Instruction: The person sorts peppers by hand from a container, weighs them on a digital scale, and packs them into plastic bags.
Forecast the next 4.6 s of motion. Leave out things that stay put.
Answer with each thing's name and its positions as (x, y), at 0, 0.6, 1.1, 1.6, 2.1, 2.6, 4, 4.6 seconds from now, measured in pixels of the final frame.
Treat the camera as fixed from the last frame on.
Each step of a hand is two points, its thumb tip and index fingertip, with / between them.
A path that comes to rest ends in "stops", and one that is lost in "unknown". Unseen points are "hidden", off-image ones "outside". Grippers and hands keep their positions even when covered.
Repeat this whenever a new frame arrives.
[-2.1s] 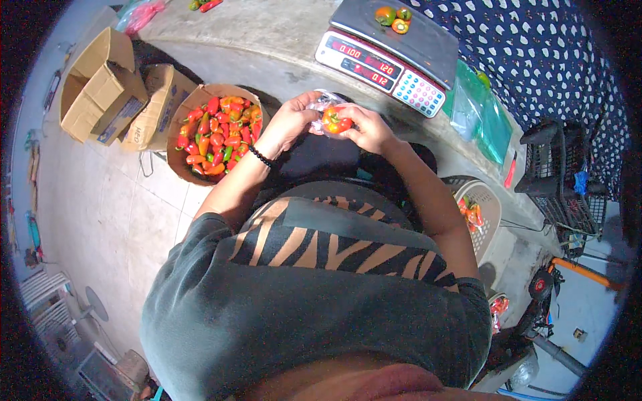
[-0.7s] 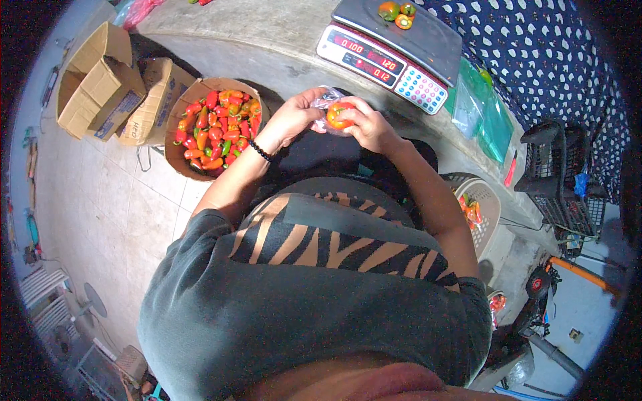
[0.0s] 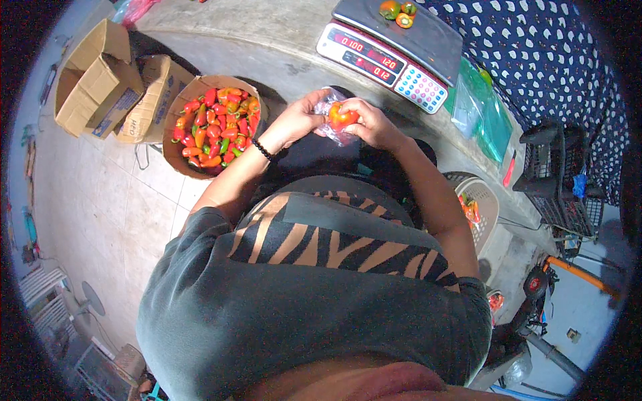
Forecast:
large red-orange pepper: (342, 116) (338, 117) (336, 121) (341, 124) (338, 125) (370, 82) (453, 130) (462, 127)
clear plastic bag: (327, 108) (325, 107) (325, 106) (328, 104) (325, 104) (332, 100) (343, 105) (342, 107)
left hand: (323, 123)/(331, 94) (323, 123)/(330, 95) (330, 124)/(327, 94) (333, 137)/(327, 93) (328, 135)/(319, 91) (319, 112)/(313, 70) (324, 118)/(325, 83) (326, 119)/(326, 84)
right hand: (347, 128)/(341, 110) (345, 129)/(342, 113) (341, 132)/(345, 119) (338, 140)/(343, 106) (338, 139)/(335, 110) (397, 80)/(385, 59) (447, 130)/(473, 121) (434, 129)/(484, 121)

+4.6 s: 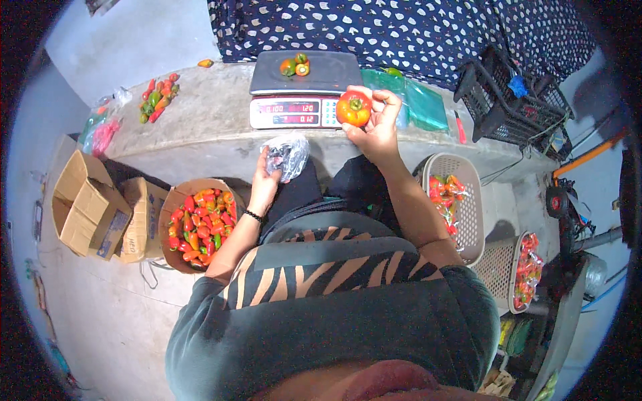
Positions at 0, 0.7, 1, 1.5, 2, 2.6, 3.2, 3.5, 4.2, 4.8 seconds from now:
large red-orange pepper: (354, 107) (335, 117) (245, 120) (225, 108) stops
clear plastic bag: (287, 157) (287, 157) (307, 160) (290, 167) (293, 171) (292, 161) (270, 134) (255, 121) (269, 110) (309, 73)
bunch of green and orange peppers: (296, 66) (296, 66) (296, 66) (296, 66) (296, 66) (293, 60) (292, 58) (264, 96) (286, 109) (320, 58)
left hand: (279, 172)/(267, 147) (280, 173)/(268, 148) (294, 180)/(290, 149) (284, 182)/(276, 154) (287, 184)/(283, 161) (283, 173)/(273, 152) (262, 149)/(248, 128) (254, 123)/(241, 104) (274, 131)/(273, 102) (312, 74)/(311, 48)
right hand: (341, 124)/(371, 94) (343, 103)/(342, 93) (239, 127)/(241, 97) (229, 114)/(228, 101) (232, 114)/(232, 98) (281, 77)/(294, 60) (282, 63)/(286, 60) (287, 104)/(261, 106) (287, 88)/(275, 109) (322, 42)/(311, 53)

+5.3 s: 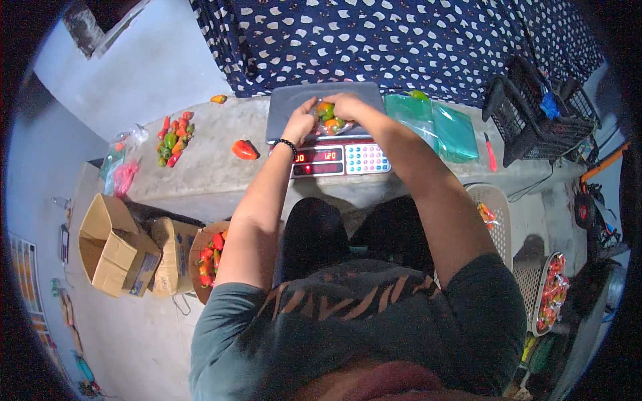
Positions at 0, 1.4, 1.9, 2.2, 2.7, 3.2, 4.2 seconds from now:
clear plastic bag: (331, 122) (334, 123) (331, 114) (327, 114) (322, 113) (325, 115) (319, 109)
bunch of green and orange peppers: (329, 117) (333, 124) (327, 111) (322, 111) stops
left hand: (314, 120)/(315, 98) (320, 111)/(312, 107) (340, 115)/(325, 104) (330, 121)/(318, 111) (314, 117)/(309, 112) (317, 123)/(316, 115) (310, 101)/(307, 108)
right hand: (330, 110)/(321, 100) (332, 102)/(336, 98) (337, 104)/(335, 105) (325, 102)/(329, 103) (328, 100)/(330, 101) (327, 111)/(319, 101) (325, 98)/(329, 94)

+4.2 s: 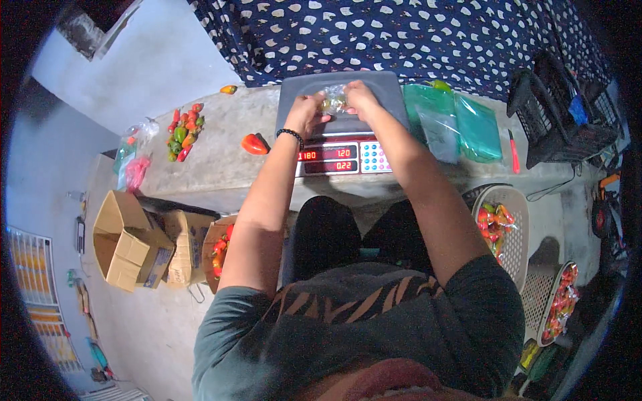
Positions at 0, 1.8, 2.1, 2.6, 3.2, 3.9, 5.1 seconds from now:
clear plastic bag: (334, 101) (342, 87) (349, 86) (338, 95) (342, 91) (348, 98) (356, 102)
bunch of green and orange peppers: (333, 104) (345, 100) (344, 94) (337, 102) (340, 97) (349, 103) (354, 104)
left hand: (323, 93)/(321, 100) (311, 71)/(319, 75) (327, 85)/(319, 80) (316, 84)/(318, 88) (328, 78)/(333, 85) (319, 81)/(330, 86) (338, 89)/(335, 89)
right hand: (341, 89)/(345, 84) (355, 66)/(351, 65) (356, 62)/(352, 62) (336, 89)/(336, 84) (343, 85)/(343, 74) (356, 79)/(357, 57) (360, 81)/(362, 70)

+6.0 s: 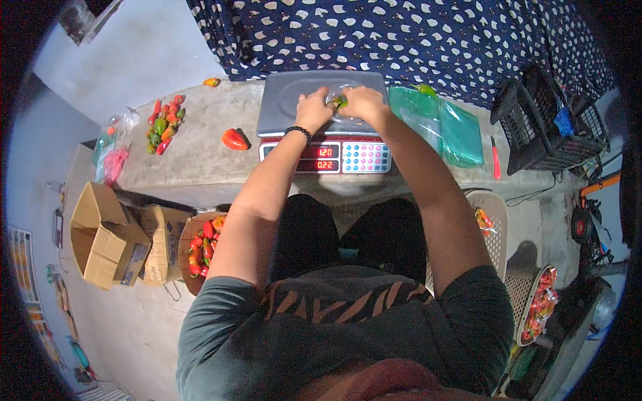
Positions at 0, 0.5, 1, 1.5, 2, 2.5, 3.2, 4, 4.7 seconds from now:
clear plastic bag: (339, 102) (346, 103) (353, 101) (352, 99) (345, 104) (345, 103) (339, 104) stops
bunch of green and orange peppers: (339, 103) (347, 101) (349, 101) (349, 98) (345, 103) (342, 104) (324, 106) stops
left hand: (331, 106)/(326, 90) (329, 109)/(325, 93) (342, 112)/(340, 79) (342, 97)/(334, 81) (329, 89)/(320, 74) (326, 136)/(332, 123) (251, 252)/(246, 251) (242, 256)/(238, 257) (310, 132)/(299, 118)
right hand: (341, 111)/(347, 101) (350, 86)/(353, 76) (354, 101)/(359, 103) (365, 97)/(364, 94) (356, 104)/(360, 98) (345, 84)/(350, 65) (401, 196)/(404, 192) (411, 197)/(413, 197) (395, 205)/(401, 196)

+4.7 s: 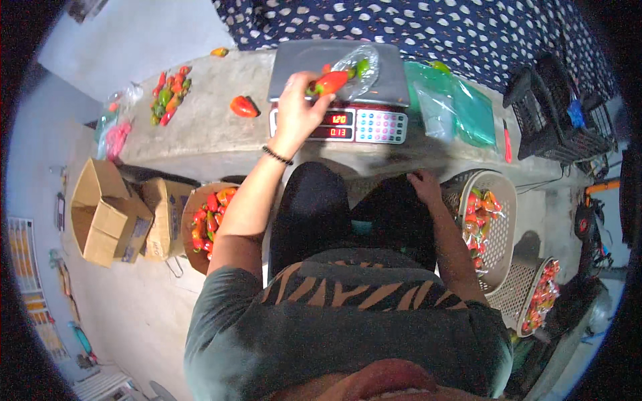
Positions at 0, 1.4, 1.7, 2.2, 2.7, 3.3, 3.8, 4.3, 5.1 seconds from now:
red pepper with green stem: (329, 83) (355, 68) (355, 68) (355, 68) (355, 68) (355, 68) (355, 68) (355, 68) hidden
slender red pepper: hidden hidden hidden hidden hidden hidden hidden (258, 113) (340, 63)
left hand: (328, 96)/(317, 80) (328, 136)/(323, 123) (329, 175)/(329, 171) (332, 172)/(331, 168) (254, 230)/(253, 234) (256, 229)/(254, 231) (265, 204)/(259, 208) (258, 125)/(247, 113) (342, 70)/(333, 58)
right hand: (408, 179)/(413, 171) (409, 177)/(414, 174) (406, 175)/(412, 172) (411, 176)/(415, 170) (418, 174)/(418, 171) (422, 173)/(420, 173) (421, 183)/(424, 179) (367, 66)/(371, 39) (353, 53)/(356, 36)

